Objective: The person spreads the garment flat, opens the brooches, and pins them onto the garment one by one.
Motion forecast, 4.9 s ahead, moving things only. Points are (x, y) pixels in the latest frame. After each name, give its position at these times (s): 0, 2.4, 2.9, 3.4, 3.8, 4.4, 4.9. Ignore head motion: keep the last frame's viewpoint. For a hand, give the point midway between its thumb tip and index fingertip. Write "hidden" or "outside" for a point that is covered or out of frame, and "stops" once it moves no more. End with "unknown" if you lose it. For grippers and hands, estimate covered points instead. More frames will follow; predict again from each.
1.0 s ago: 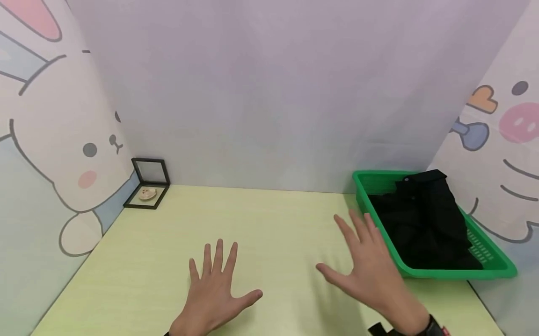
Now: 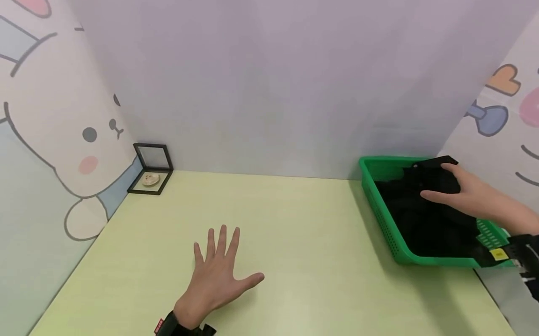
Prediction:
black shirt: (427, 217) (420, 212) (420, 202) (418, 174) (363, 189) (317, 236) (307, 246)
right hand: (437, 175) (427, 203) unknown

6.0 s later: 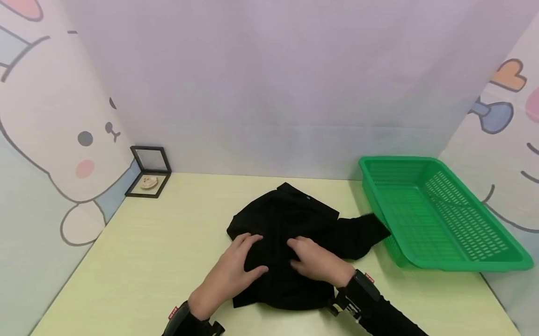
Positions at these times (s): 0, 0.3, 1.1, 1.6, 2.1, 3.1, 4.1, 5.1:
black shirt: (282, 245) (282, 244) (276, 250) (275, 258) (283, 248) (275, 246) (277, 247) (275, 238)
left hand: (267, 250) (263, 252) (269, 212) (273, 220) (259, 217) (252, 239) (252, 233) (249, 235)
right hand: (294, 257) (294, 260) (284, 251) (277, 236) (306, 222) (294, 241) (303, 223) (307, 244)

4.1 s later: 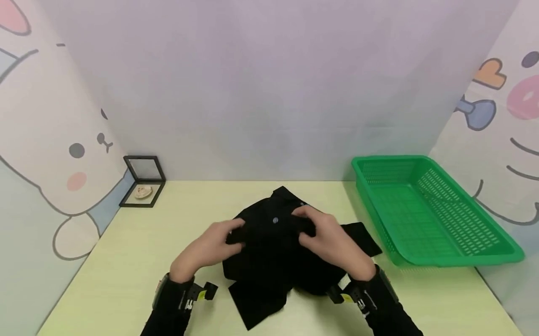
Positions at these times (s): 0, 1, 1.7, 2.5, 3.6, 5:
left hand: (249, 238) (245, 240) (260, 244) (263, 232) (242, 230) (257, 231)
right hand: (299, 225) (304, 247) (295, 224) (283, 230) (329, 198) (309, 227)

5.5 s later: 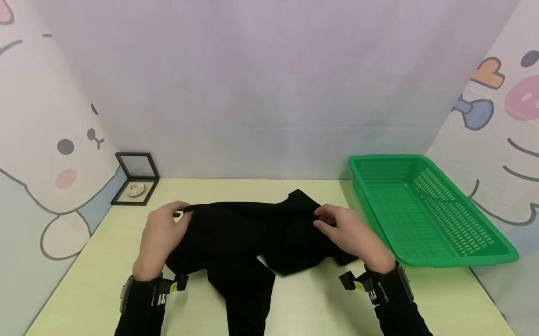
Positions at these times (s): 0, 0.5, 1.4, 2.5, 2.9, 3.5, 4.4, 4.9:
black shirt: (253, 238) (249, 238) (261, 238) (256, 244) (260, 247) (268, 250) (270, 255) (252, 251)
left hand: (197, 210) (203, 212) (235, 248) (199, 227) (225, 224) (261, 225) (273, 226) (231, 207)
right hand: (317, 219) (277, 249) (264, 307) (313, 250) (309, 231) (316, 223) (289, 226) (294, 226)

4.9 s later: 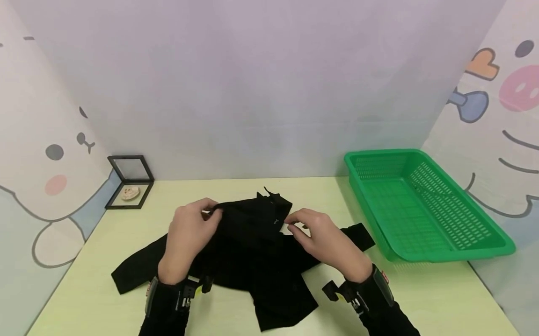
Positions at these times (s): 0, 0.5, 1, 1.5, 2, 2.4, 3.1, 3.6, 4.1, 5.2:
black shirt: (248, 252) (243, 251) (240, 253) (218, 236) (213, 241) (250, 277) (234, 251) (231, 258) (232, 231) (208, 252)
left hand: (226, 209) (217, 208) (222, 224) (266, 243) (264, 248) (276, 242) (198, 191) (203, 215) (265, 247) (123, 211)
right hand: (290, 226) (292, 247) (294, 273) (287, 260) (294, 251) (300, 235) (300, 258) (301, 279) (295, 259) (261, 277)

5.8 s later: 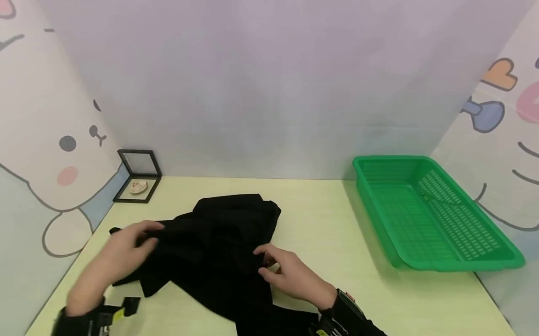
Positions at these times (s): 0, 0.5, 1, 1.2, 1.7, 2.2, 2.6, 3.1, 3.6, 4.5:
black shirt: (215, 254) (229, 254) (235, 251) (236, 254) (241, 247) (247, 249) (249, 258) (249, 248) (254, 249) (253, 262)
left hand: (166, 233) (198, 254) unknown
right hand: (260, 264) (299, 243) (330, 231) (314, 248) (311, 273) (283, 296) (296, 292) (319, 261) (329, 247) outside

